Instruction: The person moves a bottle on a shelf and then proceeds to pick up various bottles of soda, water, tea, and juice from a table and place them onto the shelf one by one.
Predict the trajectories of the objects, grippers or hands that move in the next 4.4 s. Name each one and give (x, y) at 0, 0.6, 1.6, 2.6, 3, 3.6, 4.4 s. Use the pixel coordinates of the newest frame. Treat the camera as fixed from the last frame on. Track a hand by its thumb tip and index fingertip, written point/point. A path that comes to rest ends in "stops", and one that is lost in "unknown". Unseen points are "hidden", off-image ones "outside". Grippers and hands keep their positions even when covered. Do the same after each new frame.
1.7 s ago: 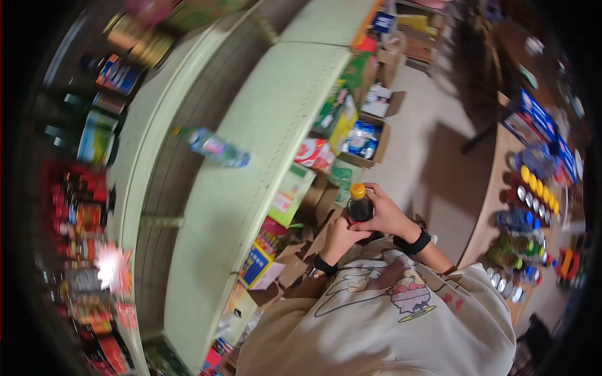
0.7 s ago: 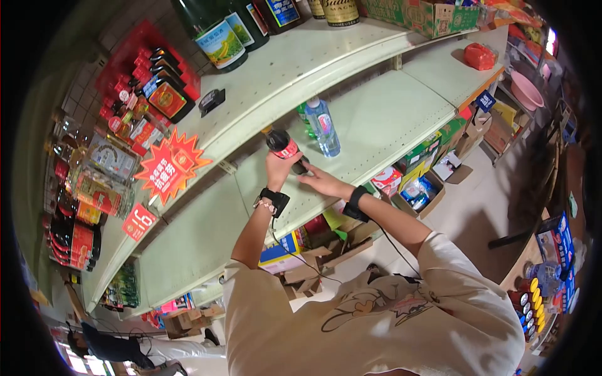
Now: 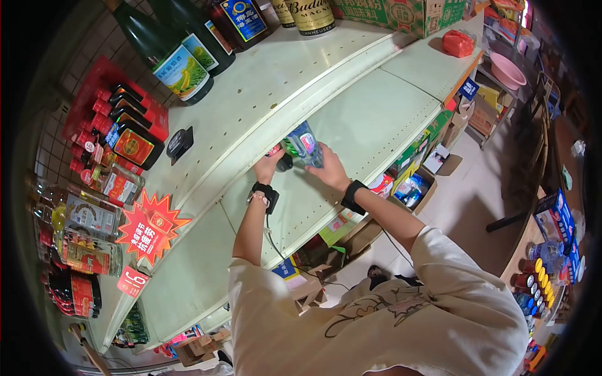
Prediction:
tea bottle with green cap: (495, 332) (495, 332) (495, 332) (494, 305) (448, 275) (307, 231) (281, 161)
left hand: (286, 150)/(273, 145) (296, 176)/(277, 174) (501, 299)/(510, 299) (490, 305)/(501, 298) (443, 290)/(446, 275) (323, 241)/(317, 229) (297, 170)/(292, 168)
right hand: (308, 165)/(318, 142) (313, 170)/(324, 148) (506, 309)/(508, 308) (509, 306)/(512, 307) (463, 293)/(472, 275) (331, 246)/(323, 226) (300, 204)/(300, 188)

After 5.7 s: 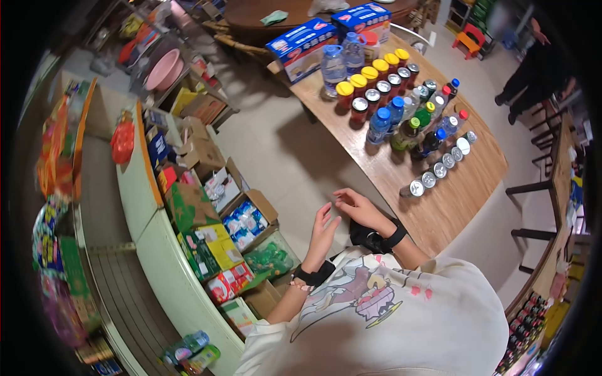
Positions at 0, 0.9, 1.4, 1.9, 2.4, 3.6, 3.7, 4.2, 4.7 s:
tea bottle with green cap: (405, 134) (405, 141) (387, 168) (331, 243) (292, 318) (192, 347) stops
left hand: (337, 218)/(330, 204) (405, 149)/(397, 129) (390, 180)/(382, 153) (342, 251)/(325, 233) (308, 314)/(289, 308) (196, 346)/(191, 348) (197, 345)/(193, 344) (196, 343)/(192, 341) (200, 338)/(194, 340)
right hand: (339, 205)/(334, 195) (405, 133)/(413, 126) (383, 168)/(389, 158) (325, 250)/(330, 240) (283, 320)/(289, 318) (210, 347)/(197, 335) (209, 347)/(197, 335) (206, 342)/(193, 332) (204, 338)/(193, 332)

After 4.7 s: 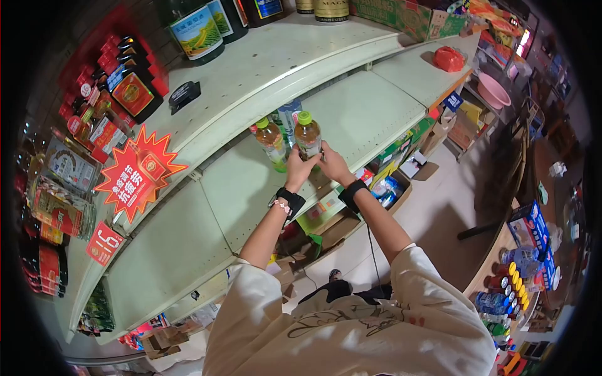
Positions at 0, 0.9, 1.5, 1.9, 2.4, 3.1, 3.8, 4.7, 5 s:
blue drink bottle with wide blue cap: (489, 303) (489, 303) (489, 303) (489, 303) (492, 300) (459, 276) (337, 224) (285, 161) (285, 161)
left hand: (320, 154)/(307, 142) (400, 287)/(404, 281) (455, 306)/(457, 303) (480, 306)/(483, 300) (491, 307)/(501, 296) (453, 286)/(463, 269) (356, 232)/(330, 214) (293, 156)/(270, 149) (297, 156)/(261, 146)
right hand: (314, 158)/(318, 143) (420, 283)/(420, 278) (464, 300)/(469, 292) (474, 303)/(483, 308) (483, 300)/(491, 307) (463, 271)/(459, 269) (356, 235)/(353, 216) (286, 213)/(296, 178) (297, 208)/(297, 182)

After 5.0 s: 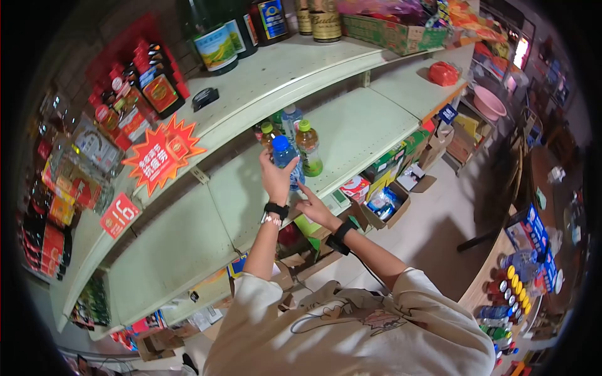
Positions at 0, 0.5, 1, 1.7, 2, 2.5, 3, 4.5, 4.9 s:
left hand: (297, 159)/(266, 150) (386, 304)/(388, 292) (426, 301)/(432, 290) (473, 325)/(477, 321) (480, 345)/(490, 342) (474, 337)/(482, 330) (475, 336)/(484, 329) (475, 340)/(484, 333) (472, 337)/(479, 330)
right hand: (296, 207)/(297, 185) (397, 275)/(394, 276) (427, 281)/(430, 277) (490, 329)/(491, 330) (491, 342)/(495, 349) (483, 333)/(487, 335) (485, 328)/(488, 329) stops

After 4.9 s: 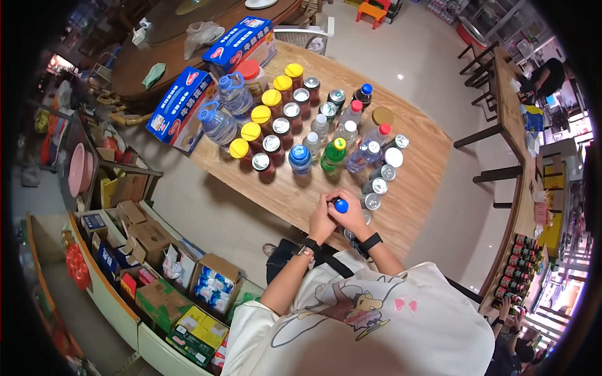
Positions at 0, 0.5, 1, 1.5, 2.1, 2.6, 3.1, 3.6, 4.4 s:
Pepsi bottle with blue cap: (338, 206) (279, 279) outside outside outside outside hidden hidden hidden
left hand: (342, 211)/(331, 197) (296, 276)/(273, 266) (287, 372)/(274, 372) outside outside outside outside outside (234, 334)/(229, 329)
right hand: (330, 206)/(331, 199) (292, 294)/(276, 263) (299, 368)/(274, 366) outside outside (286, 348)/(281, 346) (284, 326)/(278, 321) (281, 278)/(274, 273) (275, 249)/(273, 240)

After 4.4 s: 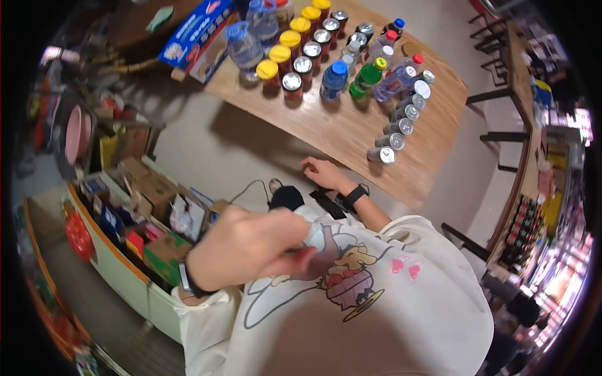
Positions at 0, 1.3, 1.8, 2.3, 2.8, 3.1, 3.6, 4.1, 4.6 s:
clear bluish bottle with white cap: (394, 84) (394, 84) (394, 84) (394, 84) (394, 84) (394, 84) (396, 85) (388, 98) (347, 141)
left hand: (301, 253)/(300, 243) outside/(201, 367) (264, 372)/(303, 350) (318, 348)/(358, 328) (333, 327)/(370, 328) (397, 355)/(416, 343) (428, 311)/(431, 302) (374, 137)/(372, 133) (363, 151)/(358, 129)
right hand: (307, 173)/(304, 165) (309, 180)/(312, 170) (311, 157)/(312, 144) (328, 149)/(326, 141) (375, 132)/(373, 121) (386, 129)/(386, 117) (405, 89)/(422, 78) (394, 101)/(409, 86) (364, 151)/(369, 129)

